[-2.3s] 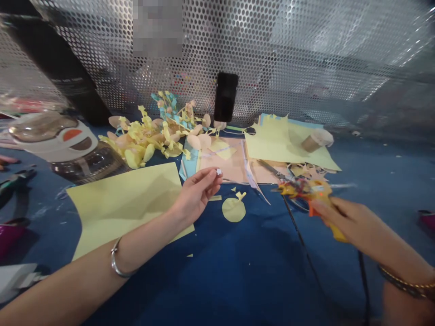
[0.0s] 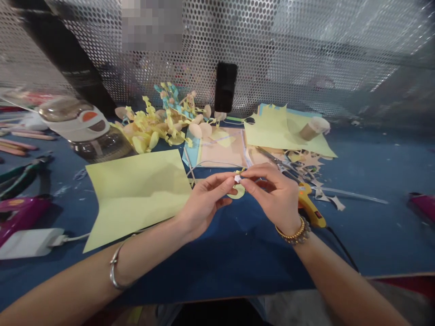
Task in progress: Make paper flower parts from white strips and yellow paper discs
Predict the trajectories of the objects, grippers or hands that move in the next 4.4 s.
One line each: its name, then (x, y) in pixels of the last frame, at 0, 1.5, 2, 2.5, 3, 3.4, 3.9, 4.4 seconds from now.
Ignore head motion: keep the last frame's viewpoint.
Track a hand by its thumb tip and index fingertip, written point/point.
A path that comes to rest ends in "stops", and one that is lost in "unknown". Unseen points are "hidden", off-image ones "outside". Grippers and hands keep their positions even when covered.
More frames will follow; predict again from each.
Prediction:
small white paper flower: (237, 179) (252, 171) (250, 173) stops
yellow paper stem with disc base: (237, 191) (237, 202) (238, 204) (237, 205) (236, 205) stops
left hand: (236, 178)/(237, 178) (244, 180)/(242, 173) (247, 183)/(243, 176) stops
right hand: (242, 180)/(241, 177) (251, 175)/(254, 170) (251, 177)/(251, 172) stops

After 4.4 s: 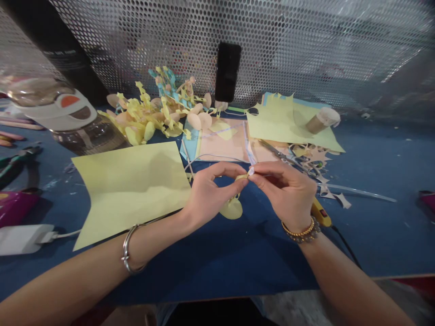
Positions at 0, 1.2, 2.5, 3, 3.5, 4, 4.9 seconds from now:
small white paper flower: (251, 170) (235, 158) (234, 160) (236, 166) (235, 194) (233, 200) (235, 201)
yellow paper stem with disc base: (234, 201) (236, 191) (237, 189) (239, 186) (245, 174) (241, 176) (242, 176)
left hand: (248, 180)/(246, 176) (238, 169)/(232, 164) (226, 163)/(229, 156) (234, 174)/(231, 157) (230, 196)/(233, 184) (229, 200)/(232, 195) (230, 201)/(236, 199)
right hand: (253, 174)/(253, 170) (235, 190)/(235, 190) (234, 188)/(234, 190) (240, 183)/(238, 181) (251, 176)/(246, 175) (248, 178)/(243, 178) (248, 178)/(242, 179)

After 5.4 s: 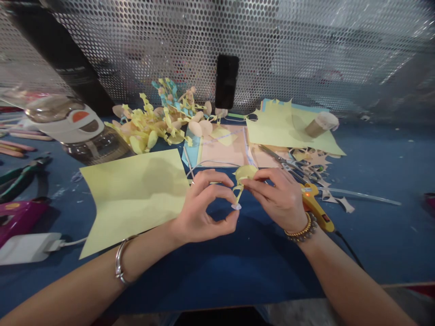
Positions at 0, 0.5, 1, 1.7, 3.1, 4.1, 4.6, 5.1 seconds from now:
small white paper flower: (237, 206) (236, 208) (236, 208) (235, 205) (228, 176) (234, 169) (244, 180) (243, 181)
yellow paper stem with disc base: (243, 182) (242, 183) (242, 183) (241, 184) (230, 204) (232, 201) (233, 207) (233, 208)
left hand: (233, 209)/(235, 203) (232, 207)/(234, 205) (232, 208)/(236, 208) (232, 209)/(234, 197) (225, 178)/(227, 178) (234, 186)/(229, 175) (237, 193)/(234, 178) (237, 193)/(236, 179)
right hand: (249, 184)/(244, 183) (247, 185)/(243, 183) (247, 185)/(244, 184) (248, 185)/(244, 184) (229, 202)/(228, 204) (232, 198)/(231, 201) (246, 184)/(245, 182) (245, 183)/(244, 182)

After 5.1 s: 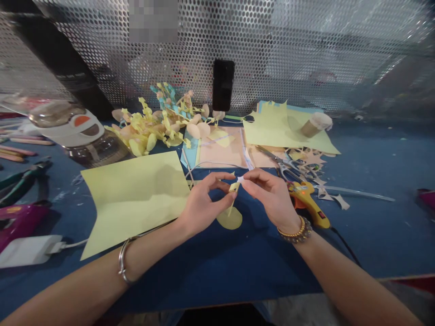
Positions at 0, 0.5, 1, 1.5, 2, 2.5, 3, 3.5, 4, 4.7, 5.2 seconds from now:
small white paper flower: (240, 180) (230, 150) (230, 138) (224, 149) (224, 153) (233, 146) (236, 150) (235, 150) (247, 159) (230, 147) (223, 153)
yellow paper stem with disc base: (231, 206) (229, 183) (224, 166) (222, 179) (220, 180) (226, 174) (228, 180) (227, 179) (232, 186) (226, 177) (221, 184)
left hand: (235, 192)/(233, 179) (231, 167)/(226, 156) (219, 168)/(219, 166) (222, 175)/(221, 171) (223, 176)/(221, 175) (226, 183)/(226, 169) (227, 184)/(226, 168) (228, 184)/(225, 167) (231, 190)/(229, 168) (228, 182)/(222, 162) (225, 178)/(224, 177)
right hand: (242, 182)/(241, 181) (229, 183)/(229, 185) (224, 169)/(224, 169) (221, 178)/(222, 179) (221, 179)/(222, 180) (226, 176)/(225, 177) (224, 178)/(228, 175) (227, 175)/(226, 178) (234, 168)/(234, 180) (228, 177)/(226, 178) (221, 182)/(223, 185)

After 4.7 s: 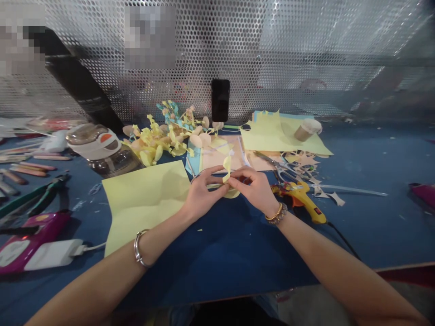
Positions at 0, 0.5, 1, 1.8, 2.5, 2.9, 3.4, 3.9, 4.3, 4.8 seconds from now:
small white paper flower: (230, 153) (224, 158) (215, 153) (220, 151) (218, 155) (215, 157) (221, 160) (220, 160) (218, 158) (216, 160)
yellow paper stem with disc base: (228, 180) (224, 186) (220, 183) (223, 181) (221, 184) stops
left hand: (230, 184)/(224, 167) (227, 181)/(227, 180) (222, 174)/(222, 177) (220, 173)/(222, 172) (212, 166)/(221, 170) (219, 172)/(219, 169) (224, 176)/(223, 174) (223, 176)/(222, 174) (217, 169)/(219, 170) (221, 173)/(220, 168)
right hand: (230, 179)/(229, 180) (224, 184)/(225, 187) (226, 185)/(223, 186) (226, 186)/(224, 188) (224, 188)/(223, 190) (224, 190)/(224, 191) (223, 185)/(227, 186) (224, 184)/(224, 187) (224, 188)/(224, 190) (224, 189)/(224, 191)

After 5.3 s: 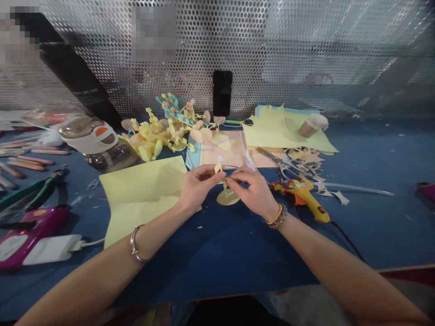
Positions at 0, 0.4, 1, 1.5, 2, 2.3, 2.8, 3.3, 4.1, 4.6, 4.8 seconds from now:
left hand: (226, 174)/(222, 170) (223, 171)/(220, 166) (217, 167)/(218, 165) (225, 176)/(223, 173) (225, 176)/(224, 172) (225, 176)/(223, 172) (225, 175)/(224, 171) (225, 176)/(225, 172) (225, 177)/(227, 173) (226, 177)/(226, 173) (224, 173)/(222, 172)

